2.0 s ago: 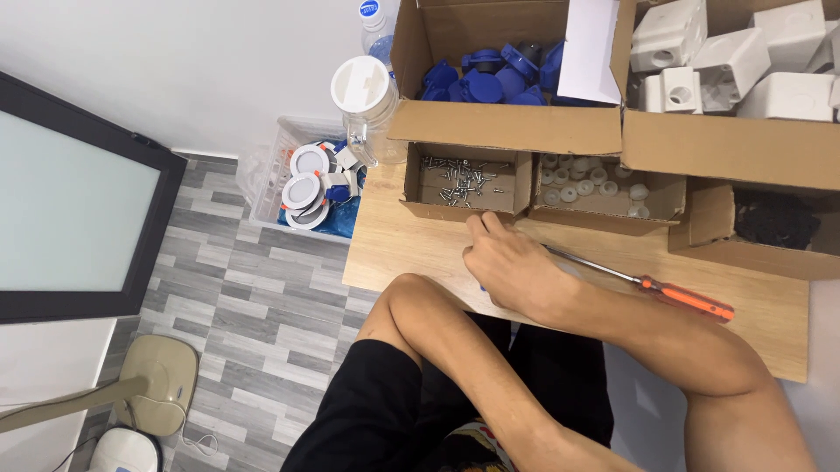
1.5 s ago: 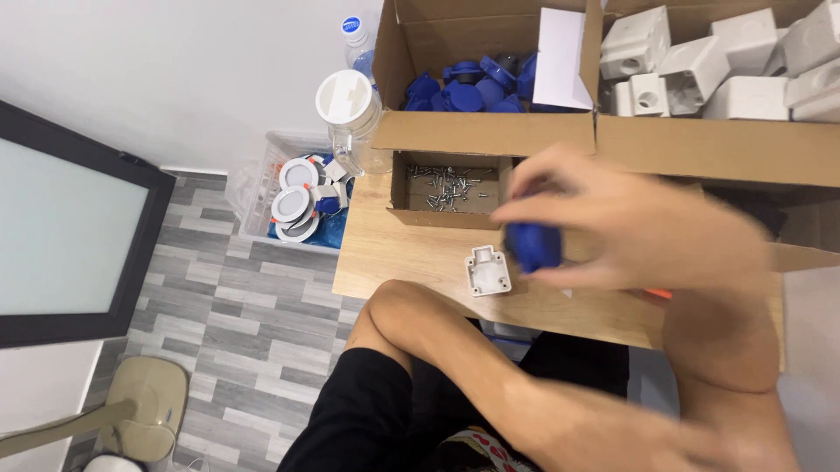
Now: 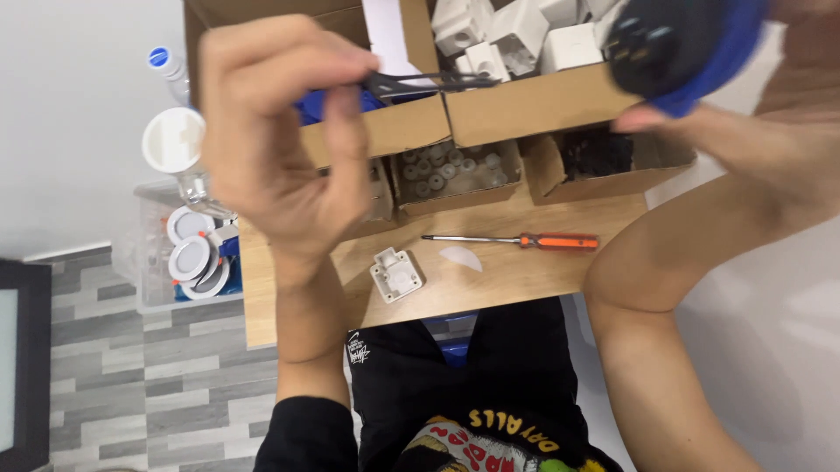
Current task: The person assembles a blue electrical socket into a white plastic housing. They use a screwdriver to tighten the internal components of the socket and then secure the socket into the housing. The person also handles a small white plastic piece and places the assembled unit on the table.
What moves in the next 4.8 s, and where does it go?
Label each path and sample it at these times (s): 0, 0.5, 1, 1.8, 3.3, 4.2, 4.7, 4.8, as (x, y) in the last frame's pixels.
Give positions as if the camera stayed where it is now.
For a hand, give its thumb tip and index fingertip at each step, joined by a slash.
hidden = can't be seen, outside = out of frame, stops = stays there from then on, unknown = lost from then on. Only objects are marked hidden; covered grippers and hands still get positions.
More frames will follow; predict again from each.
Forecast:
blue socket with black core and flip lid: hidden (679, 54) (593, 70) (295, 124) (282, 161) (336, 127) (281, 110) (300, 116)
orange-handled screwdriver: (522, 240) (522, 240) (522, 240) (509, 248) (555, 130) (541, 111) (555, 118) (537, 121)
black rubber gasket: (427, 83) (600, 138) hidden hidden hidden hidden hidden hidden
left hand: (347, 72)/(373, 64) (562, 142)/(577, 131) (554, 140)/(557, 103) (346, 166)/(252, 60) (336, 107)/(260, 88) (375, 102)/(359, 81) (332, 63)/(279, 55) (354, 74)/(302, 61)

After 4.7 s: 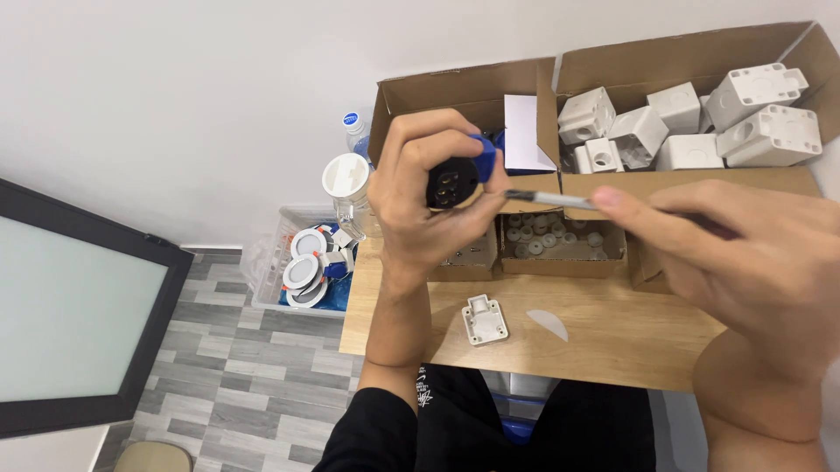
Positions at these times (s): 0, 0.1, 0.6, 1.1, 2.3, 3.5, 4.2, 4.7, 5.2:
blue socket with black core and flip lid: (459, 174) (470, 180) (487, 174) (484, 173) (499, 167) (553, 158) (564, 179) (562, 172) (554, 196)
orange-handled screwdriver: (663, 215) (646, 214) (644, 194) (654, 214) (653, 208) (648, 228) (666, 211) (688, 166) (654, 228)
left hand: (498, 150)/(474, 143) (512, 159)/(486, 148) (519, 176)/(509, 149) (515, 142)/(497, 140) (544, 163)/(518, 140) (517, 125)/(580, 138) (524, 137)/(571, 160) (522, 131)/(567, 165) (511, 158)/(566, 165)
right hand: (679, 186)/(608, 194) (657, 181)/(585, 198) (645, 167)/(566, 179) (658, 180)/(578, 194) (663, 183)/(578, 189) (549, 227)/(611, 131) (587, 226)/(601, 146) (682, 130)/(615, 150) (549, 256)/(603, 158)

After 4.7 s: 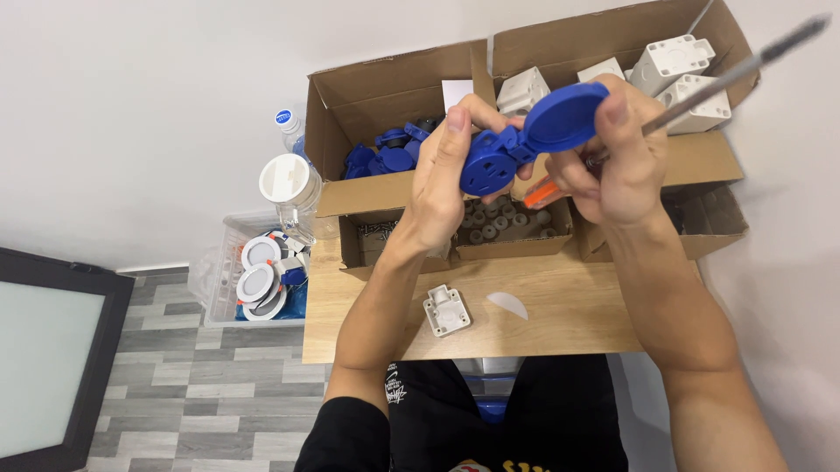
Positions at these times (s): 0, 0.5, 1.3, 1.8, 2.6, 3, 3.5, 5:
blue socket with black core and flip lid: (505, 155) (500, 180) (447, 152) (335, 118) (324, 107) (317, 113) (332, 87) hidden
white plastic housing: (446, 311) (446, 311) (446, 311) (435, 310) (448, 330) (456, 293) (531, 240) (526, 211)
orange-handled screwdriver: (623, 138) (598, 202) (617, 204) (488, 294) (472, 301) (519, 285) (630, 262) (607, 238)
left hand: (460, 115)/(510, 146) (451, 145)/(508, 147) (485, 185)/(433, 103) (275, 94)/(328, 74) (286, 101)/(318, 75) (348, 103)/(301, 77) (321, 89)/(300, 52) (558, 253)/(524, 150)
right hand: (615, 103)/(554, 127) (501, 241)/(544, 137) (533, 200)/(569, 124) (432, 317)/(442, 283) (463, 335)/(440, 309) (481, 330)/(449, 278) (546, 271)/(537, 209) (528, 252)/(600, 178)

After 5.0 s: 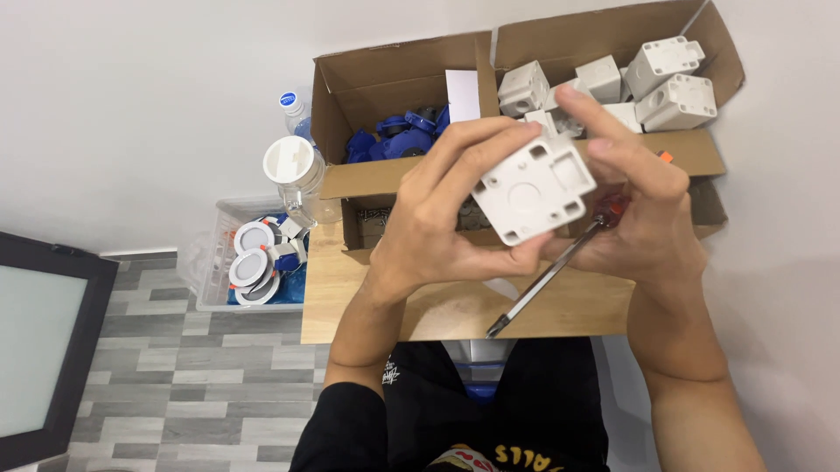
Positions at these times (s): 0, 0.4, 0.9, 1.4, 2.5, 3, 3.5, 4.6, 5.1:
white plastic housing: (532, 187) (450, 296) (468, 319) (464, 311) (450, 320) (448, 319) (449, 317) stops
orange-handled screwdriver: (598, 220) (594, 322) (592, 283) stops
thin white half-round plastic piece: (498, 290) (498, 290) (498, 290) (482, 281) (499, 323) (500, 327) (501, 325) (501, 327) (487, 300)
left hand: (553, 234)/(529, 135) (469, 320)/(447, 267) (485, 346)/(467, 306) stops
right hand: (526, 232)/(596, 163) (551, 330)/(553, 308) (579, 280)/(554, 272) (509, 311)/(495, 294) (504, 326)/(517, 322) (502, 334)/(510, 328) (502, 333)/(510, 326) (501, 332)/(511, 327) (494, 300)/(489, 298)

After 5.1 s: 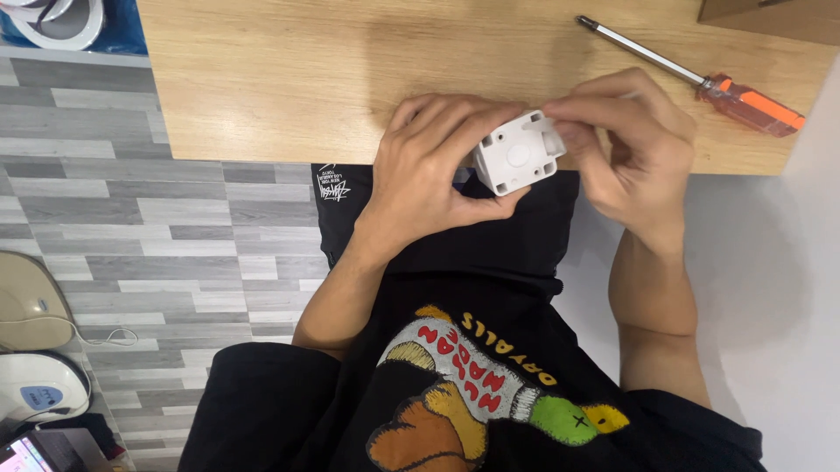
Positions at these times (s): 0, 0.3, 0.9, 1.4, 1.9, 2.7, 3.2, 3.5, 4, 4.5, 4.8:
thin white half-round plastic piece: (580, 121) (589, 93) (593, 85) (590, 85) (596, 85) (596, 90) (582, 100) (574, 102) (574, 102) (575, 100) (585, 97)
left hand: (529, 180)/(516, 112) (531, 180)/(512, 117) (530, 177)/(513, 115) (530, 175)/(511, 115) (529, 174)/(513, 114) (529, 178)/(510, 117) stops
right hand: (563, 111)/(555, 104) (527, 110)/(527, 107) (524, 110)/(525, 108) (522, 107)/(521, 107) (526, 106)/(525, 103) (526, 105)/(525, 105) (511, 116)/(511, 113) (507, 117)/(505, 116) (504, 120)/(503, 116) (507, 117)/(503, 113) (512, 116)/(513, 109)

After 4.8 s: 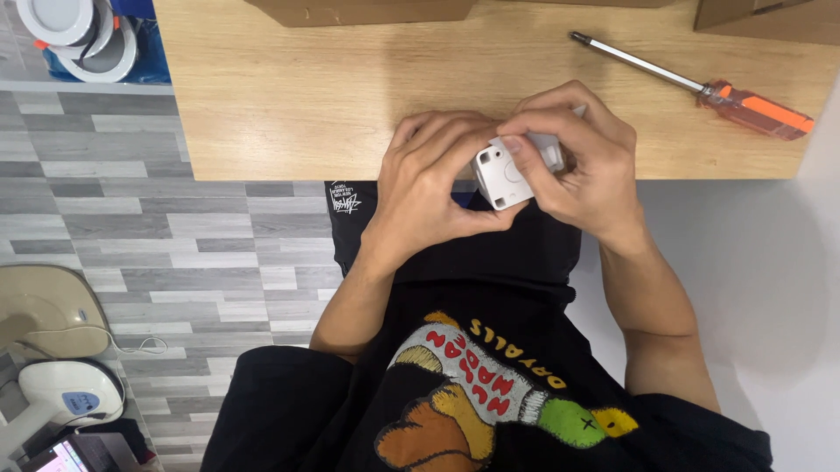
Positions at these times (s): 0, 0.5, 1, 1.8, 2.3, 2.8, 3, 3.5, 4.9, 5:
white plastic housing: (509, 172) (513, 172) (512, 170) (520, 166) (555, 164) hidden hidden hidden hidden hidden
thin white half-round plastic piece: (575, 111) (585, 117) hidden hidden (639, 119) (631, 125) (639, 118) (594, 91) (571, 76) (570, 72)
left hand: (523, 193)/(502, 136) (523, 194)/(505, 132) (524, 193)/(511, 129) (521, 201)/(517, 126) (545, 204)/(555, 114) outside outside (535, 390)/(546, 375) (153, 42)/(157, 39) outside/(133, 11)
right hand: (506, 132)/(506, 126) (521, 128)/(523, 125) (533, 176)/(535, 166) (567, 136)/(568, 131) (597, 124)/(620, 96) (596, 132)/(618, 103) (617, 130)/(623, 106) (587, 124)/(585, 117) (579, 89)/(576, 99) (577, 85)/(576, 95)

